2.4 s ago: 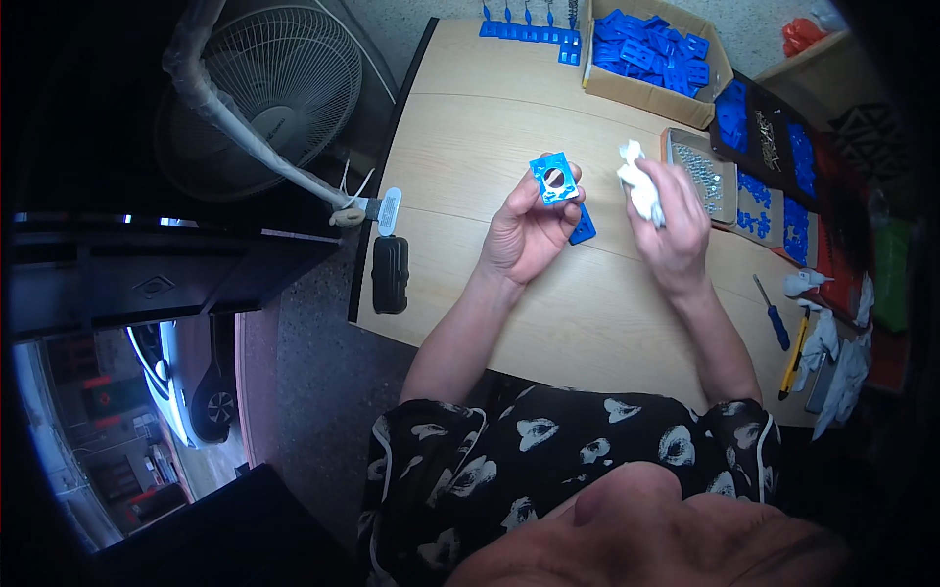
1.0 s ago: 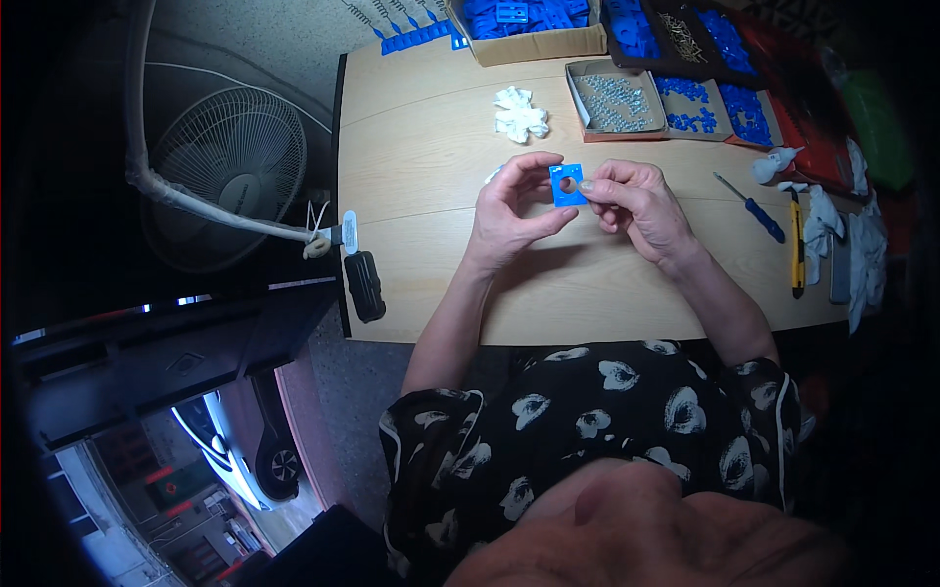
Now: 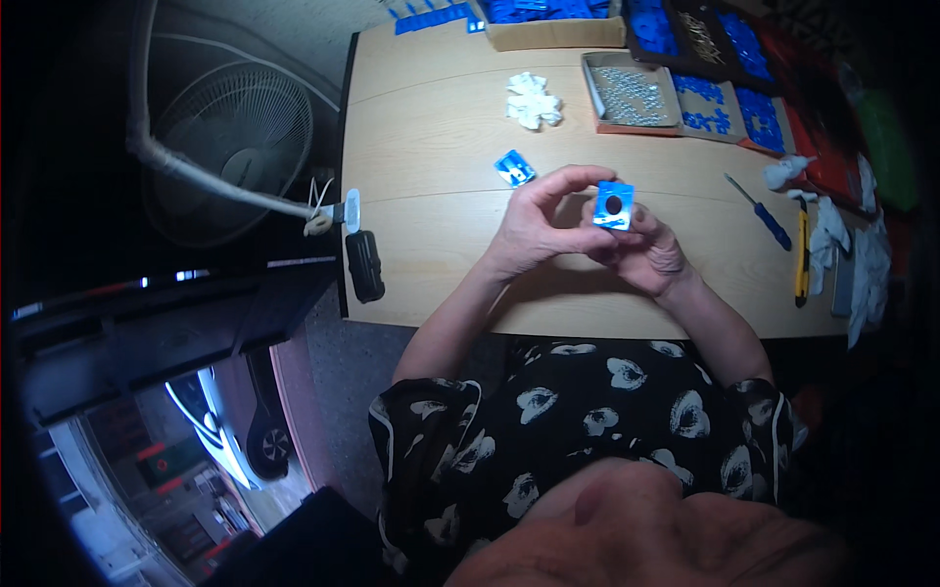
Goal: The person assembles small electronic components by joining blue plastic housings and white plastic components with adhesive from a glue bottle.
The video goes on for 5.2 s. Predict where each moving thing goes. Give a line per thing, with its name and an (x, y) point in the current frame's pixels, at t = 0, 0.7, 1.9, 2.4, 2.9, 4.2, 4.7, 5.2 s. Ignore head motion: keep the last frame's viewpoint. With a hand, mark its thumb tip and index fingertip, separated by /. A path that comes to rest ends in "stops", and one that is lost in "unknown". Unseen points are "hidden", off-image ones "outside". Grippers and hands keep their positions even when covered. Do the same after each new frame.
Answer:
blue plastic cover with round hole: (614, 205) (610, 160) (589, 149) (567, 154) (567, 157) (563, 152) stops
blue plastic housing base: (514, 167) (517, 166) (555, 152) (550, 153) (542, 148) (549, 145) (545, 144) (541, 143)
left hand: (603, 239)/(602, 178) (529, 189)/(507, 151) (545, 164)/(552, 139) (553, 174)/(558, 143) (556, 173)/(559, 142) (548, 168)/(553, 138) stops
right hand: (640, 210)/(591, 202) (627, 162)/(596, 162) (595, 158)/(585, 148) (579, 171)/(589, 147) (579, 171)/(587, 148) (573, 164)/(579, 143) (573, 165)/(578, 143) (571, 162)/(575, 135)

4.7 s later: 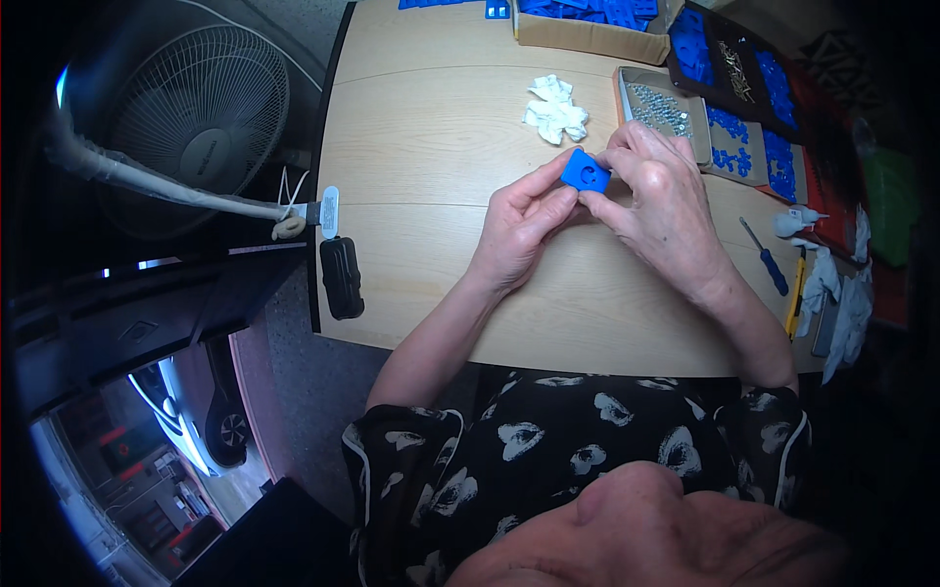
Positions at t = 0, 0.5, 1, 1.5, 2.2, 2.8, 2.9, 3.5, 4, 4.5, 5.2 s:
blue plastic cover with round hole: (586, 173) (585, 171) (580, 170) (579, 168) (546, 144) (524, 118) (526, 119) (524, 131) (540, 141) stops
blue plastic housing base: (582, 172) (581, 170) (577, 168) (576, 168) (544, 145) (524, 118) (526, 119) (525, 133) (541, 142) stops
left hand: (571, 192)/(576, 152) (571, 188)/(577, 151) (565, 189)/(567, 146) (563, 187)/(566, 144) (530, 161)/(536, 120) (506, 136)/(515, 95) (507, 135)/(516, 95) (495, 130)/(523, 111) (513, 140)/(534, 116) stops
right hand: (598, 193)/(607, 169) (596, 190)/(606, 161) (593, 190)/(596, 155) (593, 191)/(591, 153) (557, 169)/(562, 128) (535, 146)/(548, 110) (537, 146)/(550, 111) (575, 118)/(569, 120) (570, 145)/(561, 147) stops

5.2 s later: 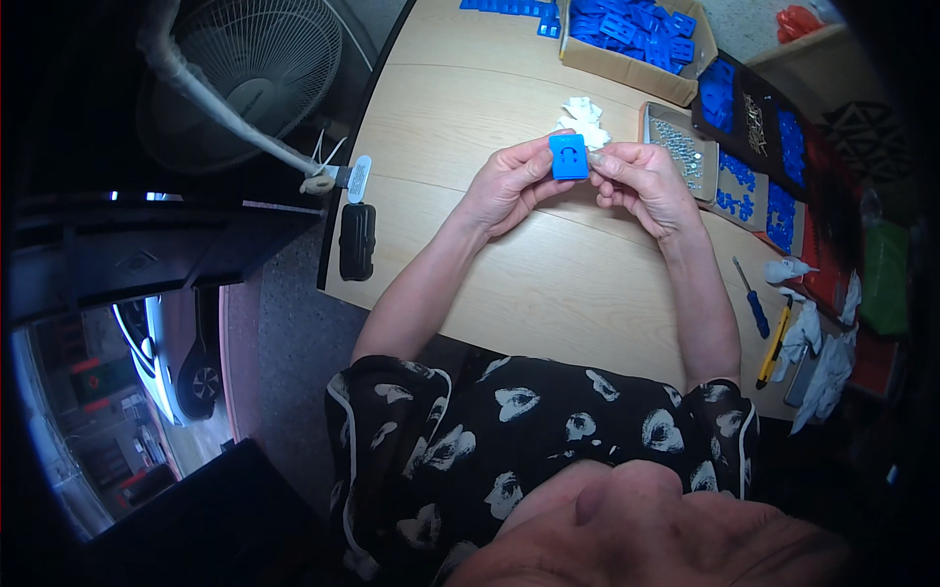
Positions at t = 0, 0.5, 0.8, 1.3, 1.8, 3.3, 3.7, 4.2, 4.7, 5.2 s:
blue plastic cover with round hole: (568, 156) (569, 161) (573, 159) (573, 155) (573, 158) (561, 52) (556, 18) (557, 16) (573, 21) (580, 37)
blue plastic housing base: (568, 157) (569, 162) (573, 160) (573, 157) (573, 159) (561, 54) (556, 19) (557, 18) (573, 21) (580, 39)
left hand: (546, 150)/(569, 136) (547, 153)/(570, 141) (552, 151)/(572, 143) (563, 154)/(571, 144) (562, 159)/(570, 150) (547, 59)/(556, 31) (540, 22)/(547, 2) (543, 16)/(551, 1) (539, 11)/(559, 9) (568, 45)/(573, 22)

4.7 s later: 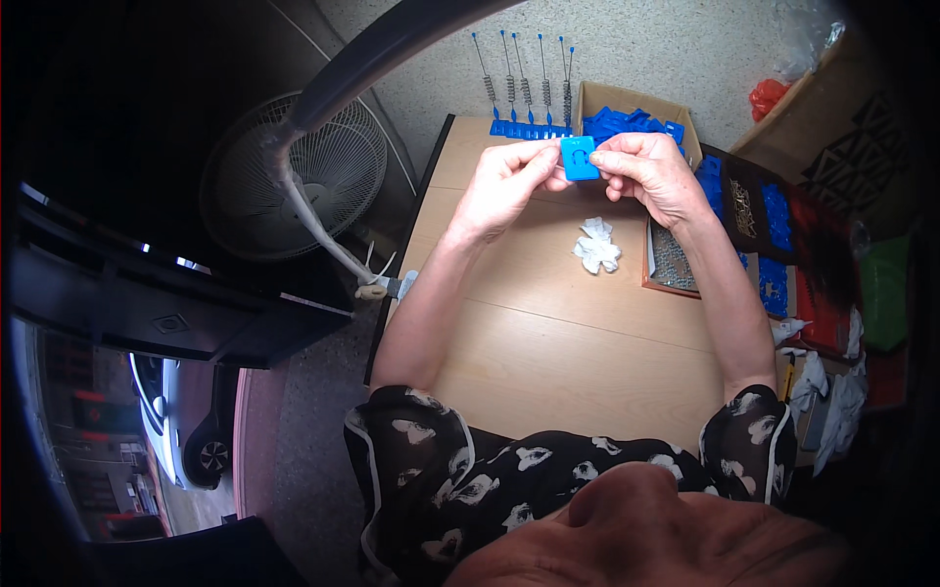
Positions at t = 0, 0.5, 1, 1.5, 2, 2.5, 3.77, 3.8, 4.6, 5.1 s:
blue plastic cover with round hole: (580, 158) (586, 172) (609, 213) (638, 284) (642, 307) (648, 318) (639, 310) (636, 306) (607, 274) (609, 275)
blue plastic housing base: (580, 158) (586, 174) (609, 214) (638, 285) (642, 309) (647, 319) (639, 311) (635, 308) (607, 275) (609, 276)
left hand: (556, 153)/(570, 148) (577, 181)/(580, 159) (603, 219)/(607, 197) (630, 287)/(632, 277) (636, 309)/(636, 305) (639, 321)/(643, 308) (627, 305)/(634, 302) (624, 301)/(630, 298) (594, 272)/(599, 266) (599, 279)/(600, 264)
right hand: (595, 155)/(593, 159) (603, 174)/(603, 175) (622, 216)/(622, 215) (654, 282)/(651, 287) (653, 310)/(654, 313) (660, 328)/(658, 325) (657, 311)/(654, 311) (654, 307)/(650, 307) (629, 274)/(623, 279) (625, 283)/(623, 277)

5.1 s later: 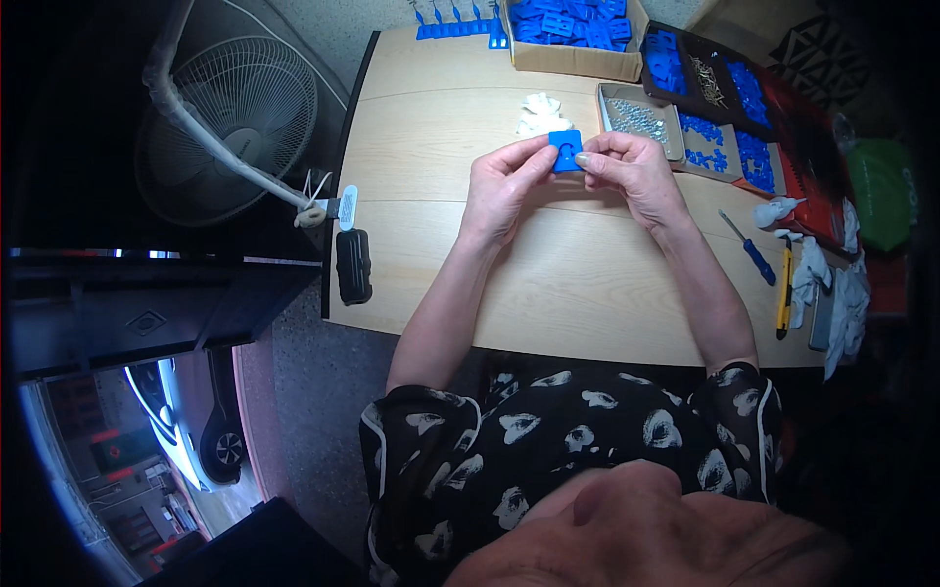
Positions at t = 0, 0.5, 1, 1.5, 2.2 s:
blue plastic cover with round hole: (566, 151) (574, 153) (576, 157) (582, 148) (543, 118)
blue plastic housing base: (566, 153) (574, 154) (576, 159) (582, 149) (543, 120)
left hand: (553, 155)/(553, 141) (564, 167)/(562, 137) (564, 170)/(564, 142) (556, 158)/(570, 146) (526, 123)/(543, 106)
right hand: (585, 157)/(582, 152) (590, 153)/(590, 143) (590, 153)/(590, 147) (598, 140)/(593, 138) (571, 111)/(573, 114)

